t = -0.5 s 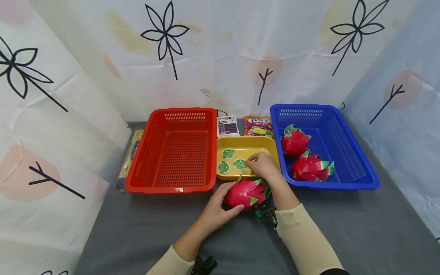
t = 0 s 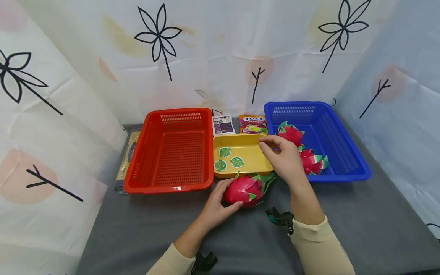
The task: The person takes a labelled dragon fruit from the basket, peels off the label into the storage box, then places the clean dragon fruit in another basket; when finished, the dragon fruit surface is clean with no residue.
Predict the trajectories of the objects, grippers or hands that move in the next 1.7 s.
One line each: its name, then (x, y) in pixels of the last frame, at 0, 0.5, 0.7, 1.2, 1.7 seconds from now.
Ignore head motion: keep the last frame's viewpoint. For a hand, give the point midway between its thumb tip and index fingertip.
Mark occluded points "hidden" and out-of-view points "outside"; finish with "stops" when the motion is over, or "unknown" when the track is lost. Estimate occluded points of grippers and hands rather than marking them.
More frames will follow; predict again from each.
pink dragon fruit with green tips: (246, 190) (246, 195) (247, 196) (242, 194) (277, 143)
left hand: (239, 192) (241, 196) (242, 198) (235, 198) (266, 149)
right hand: (260, 142) (338, 130) (356, 139) (358, 151) (357, 151)

